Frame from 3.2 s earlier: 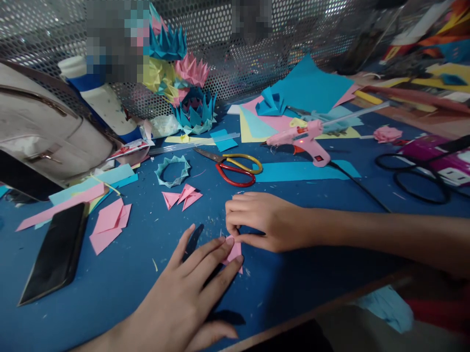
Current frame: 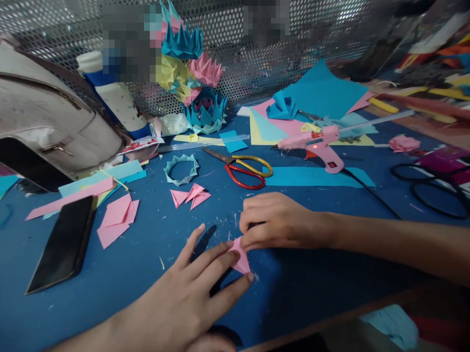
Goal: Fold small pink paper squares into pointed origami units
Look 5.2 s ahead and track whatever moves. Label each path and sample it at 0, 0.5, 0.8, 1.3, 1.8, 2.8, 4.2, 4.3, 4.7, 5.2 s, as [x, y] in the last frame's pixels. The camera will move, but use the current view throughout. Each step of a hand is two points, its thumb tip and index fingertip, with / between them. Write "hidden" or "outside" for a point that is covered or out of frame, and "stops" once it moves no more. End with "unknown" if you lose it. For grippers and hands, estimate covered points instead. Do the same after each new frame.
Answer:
folded pink paper unit: [239, 256] [237, 252] [236, 256] [238, 255] [237, 256] [238, 254] [236, 241] stops
left hand: outside/[255, 275] [242, 349]/[253, 278] [231, 309]/[255, 294] [247, 307]/[263, 287] [243, 295]/[256, 283] [213, 254]/[236, 260] [246, 327]/[234, 249] [246, 329]/[233, 249] [244, 351]/[235, 250] outside/[234, 250]
right hand: [247, 250]/[244, 246] [253, 250]/[247, 248] [252, 246]/[243, 243] [248, 245]/[245, 241] [241, 228]/[242, 228] [243, 241]/[248, 241] [240, 230]/[237, 229] [242, 230]/[239, 231] [246, 227]/[240, 230] [246, 233]/[241, 233]

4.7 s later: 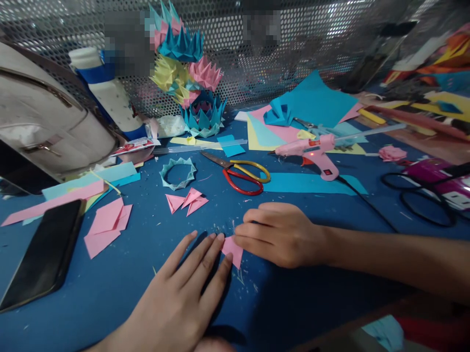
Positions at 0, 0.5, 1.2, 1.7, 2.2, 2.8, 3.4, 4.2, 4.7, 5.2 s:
left hand: outside/[233, 259] outside/[232, 259] [239, 351]/[223, 251] outside/[223, 253] outside/[227, 254] outside/[232, 255] [244, 347]/[233, 253] [233, 312]/[227, 250] [230, 321]/[228, 255] [220, 278]/[230, 253]
right hand: [245, 235]/[238, 238] [245, 241]/[239, 241] [243, 242]/[248, 243] [244, 242]/[246, 244] [237, 246]/[241, 245] [236, 245]/[231, 244] [247, 241]/[257, 241] [234, 239]/[236, 240] [236, 251]/[243, 249] [249, 251]/[259, 250]

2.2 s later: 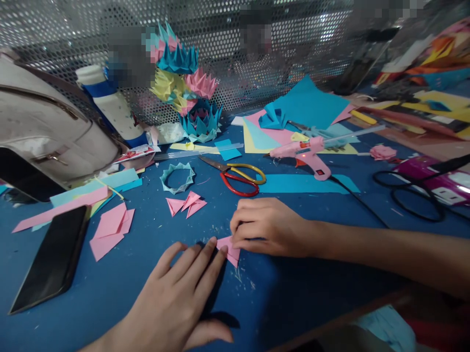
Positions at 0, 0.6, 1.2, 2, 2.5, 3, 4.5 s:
left hand: [237, 351]/[226, 253] outside/[230, 254] [241, 339]/[230, 252] [230, 306]/[225, 249] [228, 315]/[226, 253] [218, 274]/[228, 251] [234, 224]/[225, 234]
right hand: [234, 244]/[239, 244] [233, 244]/[229, 243] [243, 240]/[254, 240] [231, 238]/[234, 239] [233, 249]/[240, 247] [245, 250]/[256, 249] [232, 247]/[246, 247]

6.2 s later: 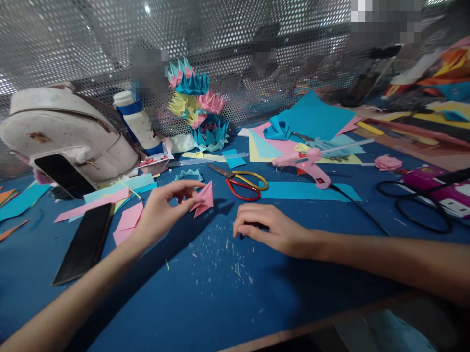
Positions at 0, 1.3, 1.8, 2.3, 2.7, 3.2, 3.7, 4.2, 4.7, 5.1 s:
folded pink paper unit: [205, 198] [194, 200] stops
small pink paper square: [129, 218] [132, 215] [137, 214] [174, 220] [226, 228] [228, 224] [228, 219] [229, 218] [227, 214] [232, 228]
left hand: [203, 198]/[204, 193] [137, 209]/[137, 203] [138, 197]/[137, 192] unknown
right hand: [238, 229]/[237, 239] [236, 232]/[235, 244] [235, 232]/[236, 245] [236, 224]/[233, 234] [234, 222]/[244, 231] [237, 220]/[245, 229] [237, 218]/[245, 230] [237, 220]/[246, 230] [236, 221]/[236, 218] [240, 226]/[237, 225]

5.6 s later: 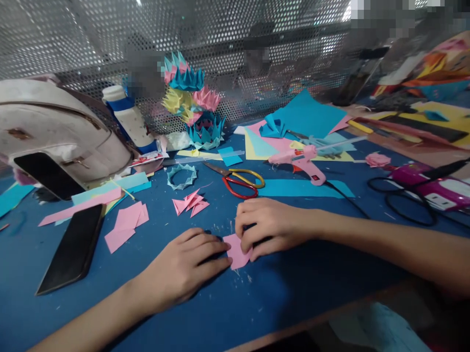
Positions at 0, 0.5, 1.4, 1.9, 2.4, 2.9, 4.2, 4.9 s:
left hand: [217, 267]/[236, 262] [216, 273]/[235, 266] [211, 267]/[233, 255] [212, 268]/[233, 256] [211, 278]/[236, 269] [213, 279]/[239, 272] [210, 286]/[240, 279] [206, 282]/[234, 265]
right hand: [247, 259]/[246, 255] [224, 243]/[236, 241] [227, 236]/[234, 239] stops

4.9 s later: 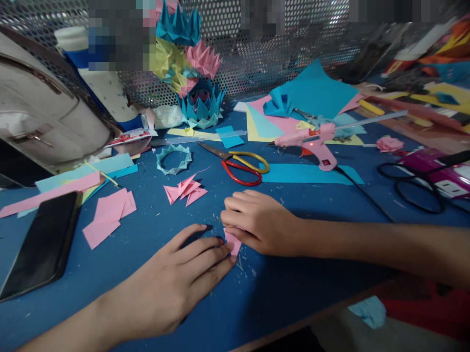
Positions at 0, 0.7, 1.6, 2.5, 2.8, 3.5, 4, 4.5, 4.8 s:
small pink paper square: [233, 242] [234, 236] [237, 236] [239, 249] [237, 249] [242, 247] [240, 243] [237, 243] [236, 244]
left hand: [206, 279]/[238, 260] [212, 283]/[240, 261] [211, 279]/[239, 261] [211, 283]/[222, 271] [212, 284]/[229, 267] [216, 283]/[237, 268] [217, 280]/[246, 266] [223, 284]/[253, 265] [222, 282]/[253, 262]
right hand: [228, 228]/[233, 230] [232, 234]/[226, 225] [256, 217]/[256, 224] [241, 239]/[238, 240] [243, 240]/[239, 249] [250, 233]/[253, 248] [252, 238]/[252, 244] [239, 237]/[245, 235] [234, 235]/[240, 233]

